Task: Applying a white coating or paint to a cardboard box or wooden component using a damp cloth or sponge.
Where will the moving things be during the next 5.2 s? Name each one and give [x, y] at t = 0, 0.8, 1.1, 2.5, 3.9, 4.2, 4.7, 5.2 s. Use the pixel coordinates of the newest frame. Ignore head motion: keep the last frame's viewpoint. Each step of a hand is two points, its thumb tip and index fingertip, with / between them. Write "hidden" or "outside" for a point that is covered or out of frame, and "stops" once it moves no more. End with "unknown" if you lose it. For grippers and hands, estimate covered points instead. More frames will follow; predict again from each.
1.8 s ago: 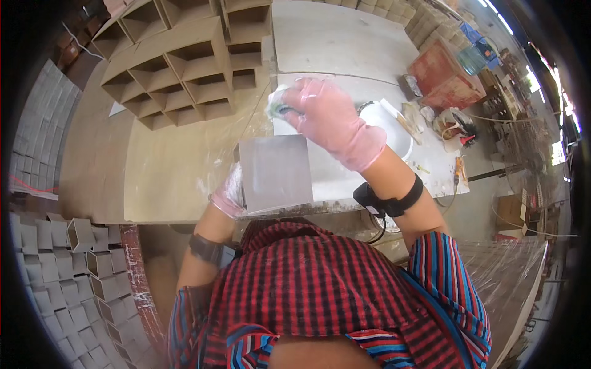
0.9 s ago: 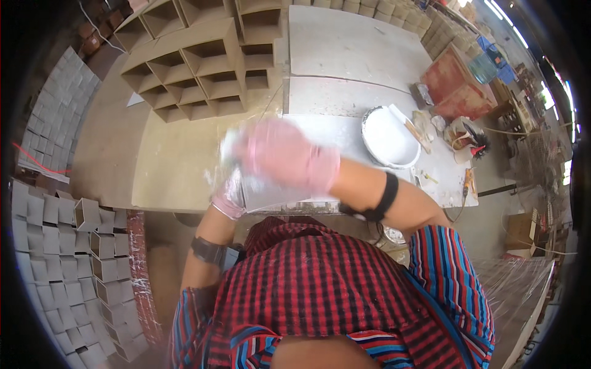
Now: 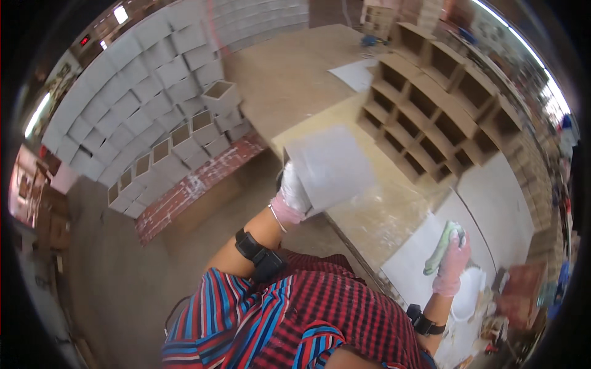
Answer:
white-coated open box: [328, 170] [195, 126] [198, 125] [199, 124] [197, 117] stops
green paint-stained cloth: [441, 247] [351, 199] [347, 200] [336, 194] [393, 314] [387, 331] [397, 344] [454, 307]
brown open box: [454, 125] [454, 125] [454, 125] [454, 125] [454, 125] [454, 125] [475, 154] [427, 247]
left hand: [307, 153]/[334, 142] [193, 104]/[203, 114] [195, 101]/[204, 108] [197, 99]/[208, 106] [431, 128]/[430, 140] [458, 113]/[446, 123] [468, 152]/[472, 152] [420, 241]/[422, 242]
right hand: [454, 234]/[456, 227] [359, 184]/[363, 181] [355, 185]/[363, 184] [342, 178]/[350, 178] [410, 310]/[415, 312] [403, 328]/[406, 326] [410, 344]/[413, 343] [461, 301]/[463, 301]

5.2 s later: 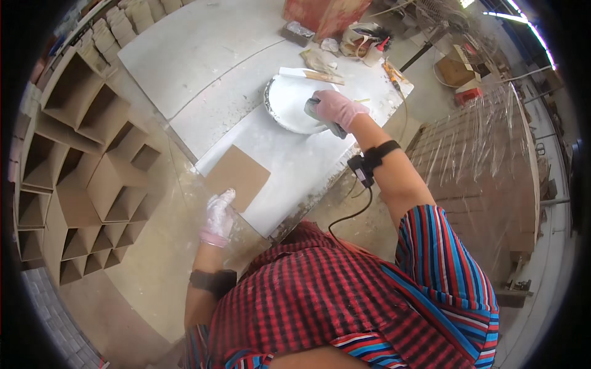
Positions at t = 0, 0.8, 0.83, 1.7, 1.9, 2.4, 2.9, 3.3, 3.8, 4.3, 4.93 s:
green paint-stained cloth: [320, 114] [315, 107] [317, 105] [257, 167] [235, 163] [222, 167] [218, 183] [242, 208] [249, 196] [240, 150] [226, 168]
brown open box: [236, 178] [229, 189] [232, 186] [244, 183] [246, 184] [247, 178] [249, 173] stops
left hand: [228, 190]/[229, 186] [217, 195]/[218, 187] [218, 195]/[219, 187] [211, 191]/[224, 180] [213, 191]/[225, 179] [211, 189]/[223, 175] [210, 188]/[224, 179] [224, 189]/[227, 180] [214, 198]/[218, 186] [222, 186]/[226, 177] [216, 190]/[228, 186]
right hand: [314, 107]/[315, 100] [305, 99]/[302, 98] [307, 96]/[303, 97] [261, 166]/[253, 160] [237, 162]/[234, 156] [228, 168]/[222, 163] [219, 185]/[213, 176] [249, 207]/[237, 206] [253, 195]/[242, 192] [243, 149]/[235, 145] [226, 170]/[223, 163]

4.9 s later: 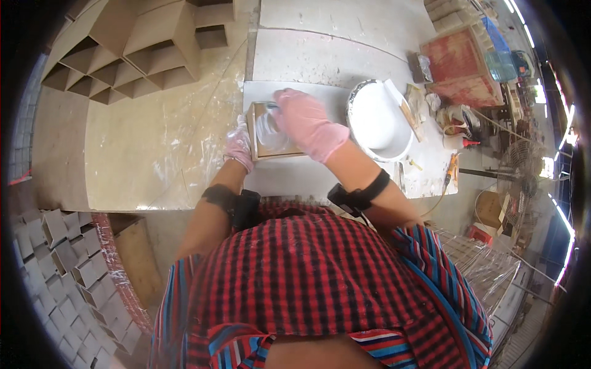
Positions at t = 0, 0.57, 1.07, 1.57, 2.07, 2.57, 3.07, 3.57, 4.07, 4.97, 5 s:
green paint-stained cloth: [273, 110] [267, 116] [262, 157] [274, 152] [275, 149] [304, 152] [315, 140] [304, 110] [305, 110] [292, 140] [298, 133]
brown open box: [278, 130] [280, 127] [278, 128] [283, 127] [285, 125] [283, 128] [291, 120] [288, 120] [287, 120] [281, 123] [281, 123]
left hand: [242, 118]/[253, 124] [238, 115]/[254, 121] [248, 130]/[246, 131] [241, 114]/[257, 122] [248, 117]/[245, 122] [252, 128]/[248, 123] [263, 127]/[260, 116] [253, 110]/[255, 121] [253, 120]/[250, 115] [241, 113]/[249, 126] [244, 117]/[248, 124]
right hand: [272, 112]/[275, 104] [272, 113]/[269, 106] [275, 150]/[262, 148] [274, 146]/[258, 144] [281, 149]/[264, 137] [319, 146]/[304, 147] [322, 127]/[318, 128] [316, 108]/[316, 104] [315, 108]/[306, 105] [300, 131]/[287, 132] [303, 130]/[289, 128]

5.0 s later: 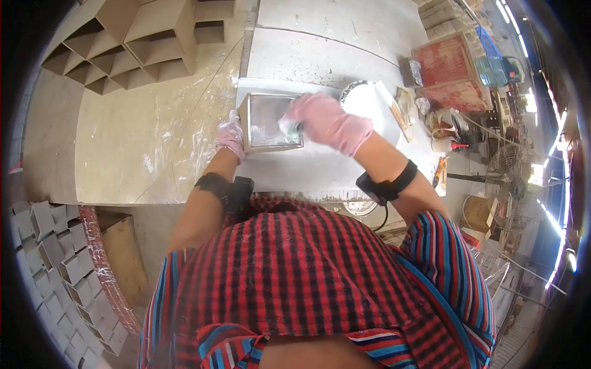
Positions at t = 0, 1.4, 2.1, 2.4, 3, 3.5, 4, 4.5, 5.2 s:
green paint-stained cloth: [290, 128] [297, 107] [313, 134] [309, 95] [302, 87] [313, 97] [305, 98] [307, 142] [251, 148]
left hand: [236, 114]/[240, 122] [243, 125]/[238, 119] [241, 108]/[247, 118] [244, 116]/[244, 113] [240, 120]/[233, 115] [242, 123]/[237, 114] [242, 130]/[234, 118] [225, 112]/[240, 115] [236, 115]/[240, 120]
right hand: [296, 125]/[282, 123] [308, 104]/[299, 101] [313, 116]/[305, 110] [309, 98]/[311, 90] [296, 92]/[290, 83] [311, 103]/[306, 91] [316, 98]/[308, 86] [317, 145]/[302, 138] [274, 146]/[263, 146]

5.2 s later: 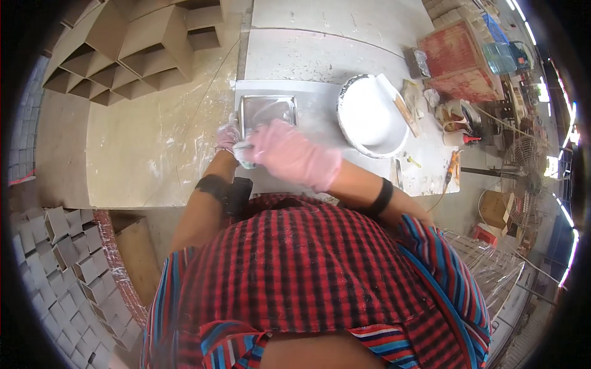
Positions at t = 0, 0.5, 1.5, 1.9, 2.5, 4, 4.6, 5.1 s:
green paint-stained cloth: [245, 154] [236, 118] [256, 96] [273, 140] [322, 126] [295, 116] [247, 154] [254, 156]
brown open box: [268, 120] [269, 129] [247, 127] [264, 122] [267, 118] [266, 123] stops
left hand: [237, 119]/[243, 124] [234, 122]/[242, 118] [218, 139]/[223, 127] [231, 136]/[234, 121] [240, 131]/[240, 117] [265, 154]/[251, 148] [246, 156]/[243, 102] [252, 156]/[249, 109]
right hand: [268, 150]/[258, 150] [252, 120]/[245, 120] [268, 101]/[266, 86] [276, 138]/[267, 131] [319, 114]/[307, 107] [296, 122]/[297, 115] [259, 155]/[257, 147] [266, 161]/[258, 149]

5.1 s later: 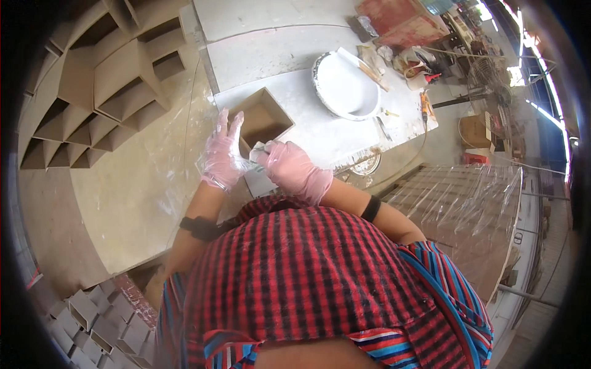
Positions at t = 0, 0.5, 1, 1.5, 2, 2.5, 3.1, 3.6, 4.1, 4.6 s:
green paint-stained cloth: [260, 154] [256, 114] [251, 143] [251, 133] [250, 84] [230, 111] [286, 90] [306, 110] [265, 98] [236, 88]
brown open box: [260, 122] [256, 126] [254, 123] [258, 123] [260, 123] [257, 129] [267, 126] stops
left hand: [258, 156]/[241, 113] [259, 147]/[230, 110] [243, 130]/[235, 113] [265, 157]/[220, 112] [260, 158]/[220, 115] [260, 161]/[222, 118] [263, 161]/[226, 115] [260, 120]/[250, 82] [272, 120]/[265, 88] [248, 105]/[231, 68]
right hand: [273, 154]/[262, 146] [259, 113]/[256, 104] [256, 147]/[252, 140] [252, 140]/[247, 133] [254, 92]/[250, 91] [238, 104]/[236, 100] [281, 87]/[282, 82] [308, 78]/[288, 86] [269, 80]/[266, 54] [252, 69]/[255, 49]

